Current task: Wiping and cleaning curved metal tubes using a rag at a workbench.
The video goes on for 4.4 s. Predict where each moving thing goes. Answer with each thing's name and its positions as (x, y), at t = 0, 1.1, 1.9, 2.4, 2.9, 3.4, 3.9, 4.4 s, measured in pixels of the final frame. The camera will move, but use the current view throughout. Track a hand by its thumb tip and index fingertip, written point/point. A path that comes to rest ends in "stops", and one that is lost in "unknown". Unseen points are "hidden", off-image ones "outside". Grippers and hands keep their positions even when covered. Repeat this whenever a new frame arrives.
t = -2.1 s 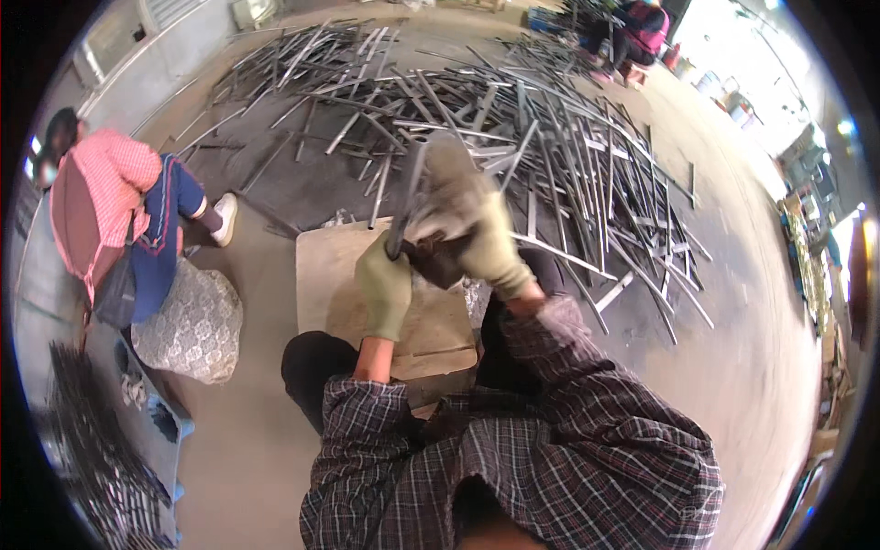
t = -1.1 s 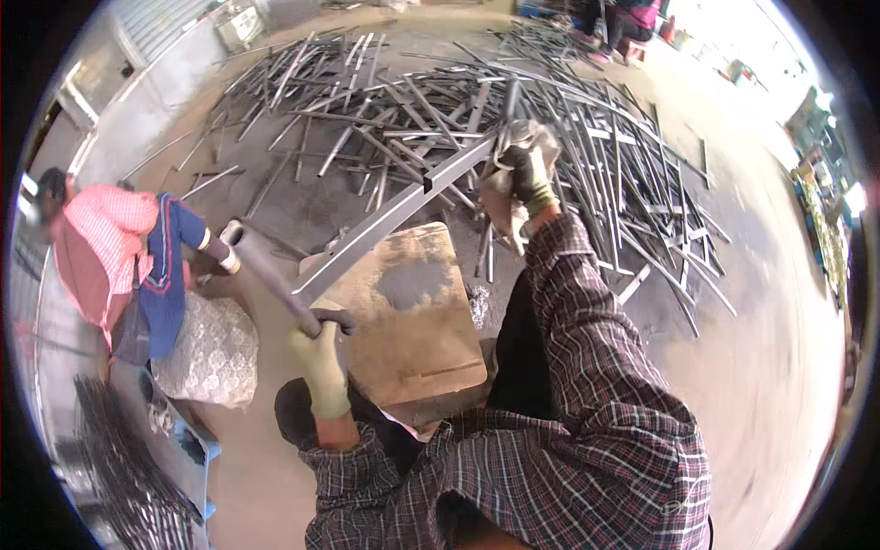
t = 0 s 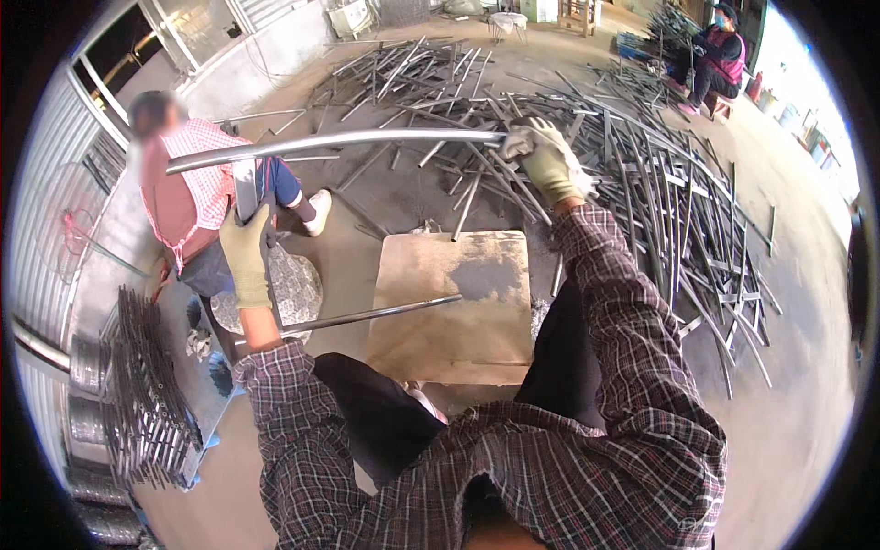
dirty grey-beige rag: (523, 144) (545, 205) (562, 162) (560, 175) (485, 289) (396, 293) (567, 207) (568, 217)
metal tube frame with flat crossbar: (253, 241) (262, 240) (276, 223) (270, 239) (264, 261) (302, 203) (229, 276) (249, 299)
left hand: (270, 200)/(268, 200) (272, 195)/(271, 191) (287, 175)/(282, 172) (321, 179)/(312, 173) (268, 139)/(265, 142) (323, 177)/(353, 162) (351, 282)/(353, 290) (323, 312)/(339, 340)
right hand: (514, 135)/(499, 134) (543, 155)/(535, 155) (563, 157)/(563, 147) (567, 151)/(567, 152) (476, 247)/(463, 253) (405, 254)/(392, 254) (564, 190)/(540, 188) (602, 188)/(585, 176)

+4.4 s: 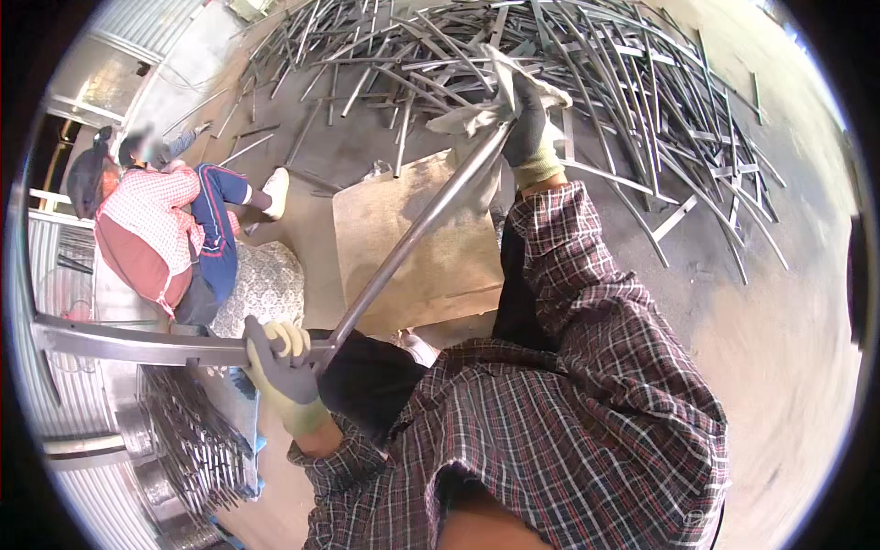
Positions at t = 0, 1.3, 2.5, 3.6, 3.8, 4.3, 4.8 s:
dirty grey-beige rag: (492, 121) (513, 109) (661, 132) hidden outside (681, 524) (812, 323)
metal tube frame with flat crossbar: (172, 349) (138, 317) (123, 237) hidden (724, 518) (694, 517) hidden
left hand: (242, 324)/(265, 344) (231, 361)/(235, 348) (211, 242)/(272, 256) (538, 141)/(554, 138) (511, 137)/(531, 138) (484, 160)/(522, 133) (350, 174)/(371, 158)
right hand: (523, 77)/(500, 68) (494, 98)/(497, 88) (669, 135)/(663, 126) unknown

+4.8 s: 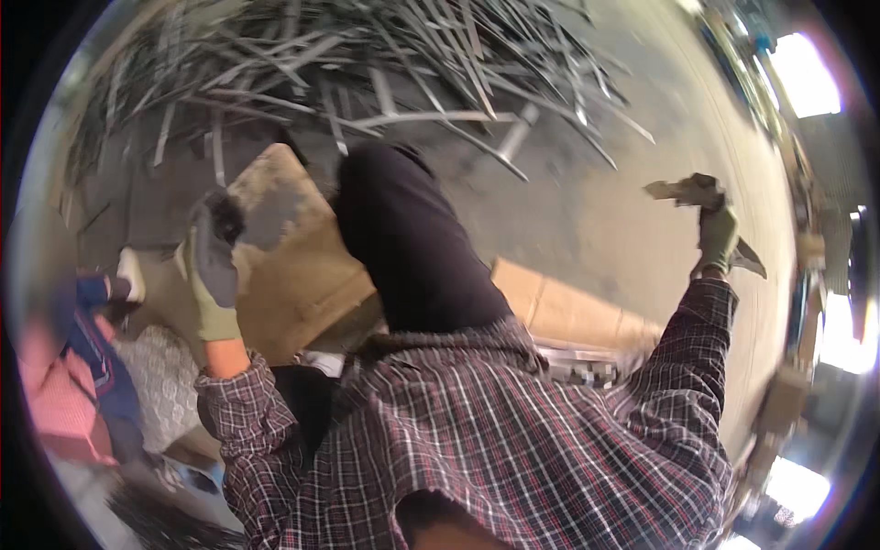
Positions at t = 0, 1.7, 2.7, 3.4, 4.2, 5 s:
dirty grey-beige rag: (694, 192) (434, 119) (580, 290) (563, 215) (285, 145) (314, 151)
metal tube frame with flat crossbar: hidden hidden (527, 112) outside (199, 298) (194, 297)
left hand: (189, 226)/(202, 199) (253, 277)/(263, 271) (527, 101)/(550, 94) outside (112, 272)/(97, 270) (106, 271)/(76, 259)
right hand: (703, 194)/(707, 188) (446, 112)/(451, 108) (599, 257)/(596, 246) (644, 156)/(632, 123) (289, 136)/(278, 142) (301, 137)/(300, 134)

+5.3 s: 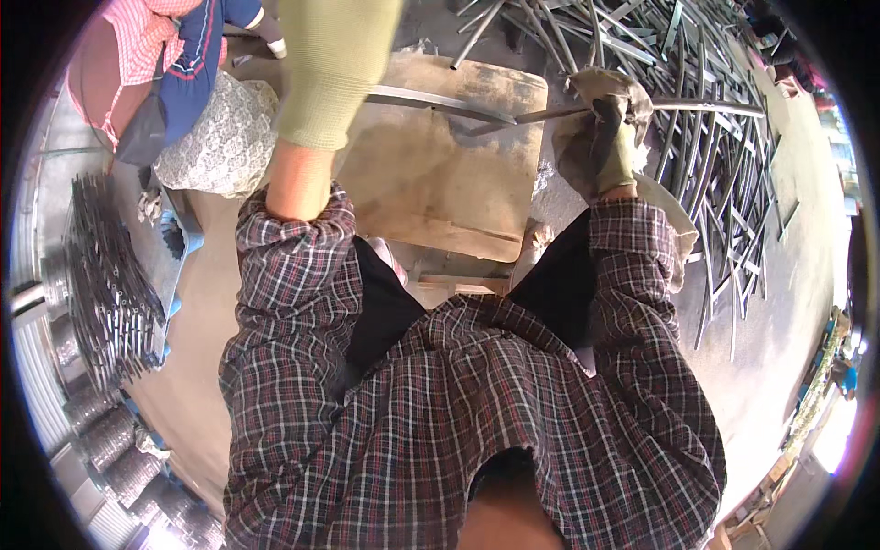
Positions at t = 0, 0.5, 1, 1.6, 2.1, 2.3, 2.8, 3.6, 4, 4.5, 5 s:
dirty grey-beige rag: (594, 121) (631, 107) (665, 38) (668, 17) (671, 12) (704, 20) (687, 0) (701, 39) (686, 34) (674, 49) (575, 131)
metal tube frame with flat crossbar: (413, 96) (404, 90) (397, 67) (399, 52) (414, 49) (453, 37) (445, 36) (479, 47) (466, 55) (450, 73) (396, 92)
left hand: outside (236, 13)/(227, 6) (180, 58)/(194, 64) (193, 54)/(206, 58) (194, 59)/(207, 64) (210, 47)/(225, 49) (210, 54)/(224, 54) (223, 42)/(237, 46) (241, 34)/(252, 40) (224, 42)/(233, 43) outside
right hand: (602, 101)/(600, 99) (630, 78)/(629, 78) outside unknown

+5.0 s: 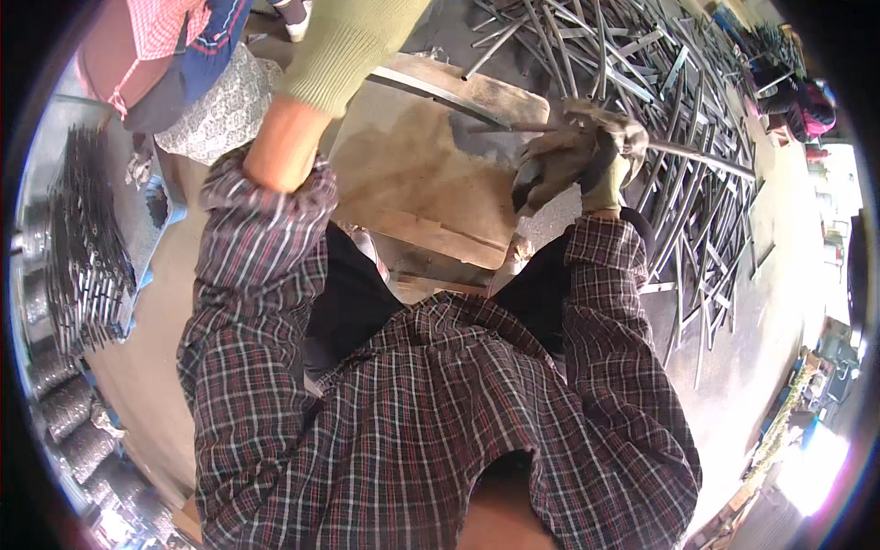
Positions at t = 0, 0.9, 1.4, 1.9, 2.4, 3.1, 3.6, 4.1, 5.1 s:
dirty grey-beige rag: (571, 148) (611, 119) (709, 37) (719, 25) (741, 33) (691, 52) (588, 135) (531, 172) (621, 66)
metal tube frame with flat crossbar: (413, 85) (410, 90) (435, 41) (421, 24) (456, 29) (427, 61) (402, 92) (422, 91) (459, 60)
left hand: outside (258, 6)/outside (197, 49)/(203, 46) (194, 47)/(211, 48) (206, 46)/(224, 50) (214, 40)/(231, 44) outside outside (254, 37)/(267, 34)
right hand: (604, 120)/(603, 115) (645, 87)/(649, 85) unknown

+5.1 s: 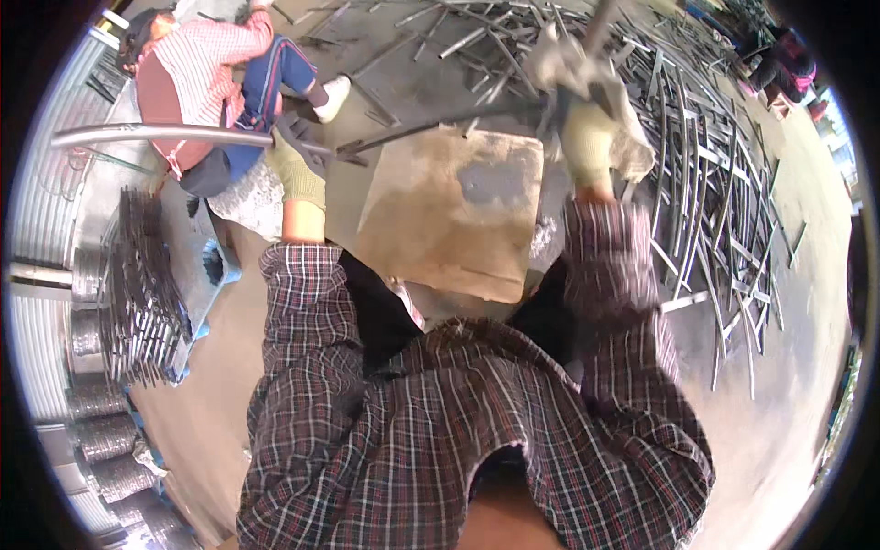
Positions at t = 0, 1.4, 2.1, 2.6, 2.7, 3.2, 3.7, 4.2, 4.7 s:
dirty grey-beige rag: (584, 89) (663, 172) (630, 91) (583, 3) outside (553, 47) (571, 182) (600, 147) (553, 138)
metal tube frame with flat crossbar: (447, 118) (523, 102) (464, 130) (392, 77) (398, 80) (378, 97) (483, 112) (471, 166) (466, 172)
left hand: (292, 115)/(302, 112) (279, 62)/(294, 51) (256, 113)/(262, 98) (250, 157)/(273, 161) (246, 159)/(269, 164) (240, 156)/(260, 161) (429, 26)/(402, 12) (364, 164)/(374, 161) (387, 202)/(388, 202)
right hand: (575, 117)/(584, 110) (673, 136)/(660, 130) (602, 104)/(602, 97) (596, 0)/outside outside outside (610, 128)/(598, 125) (586, 121)/(579, 123) (550, 117)/(544, 113)

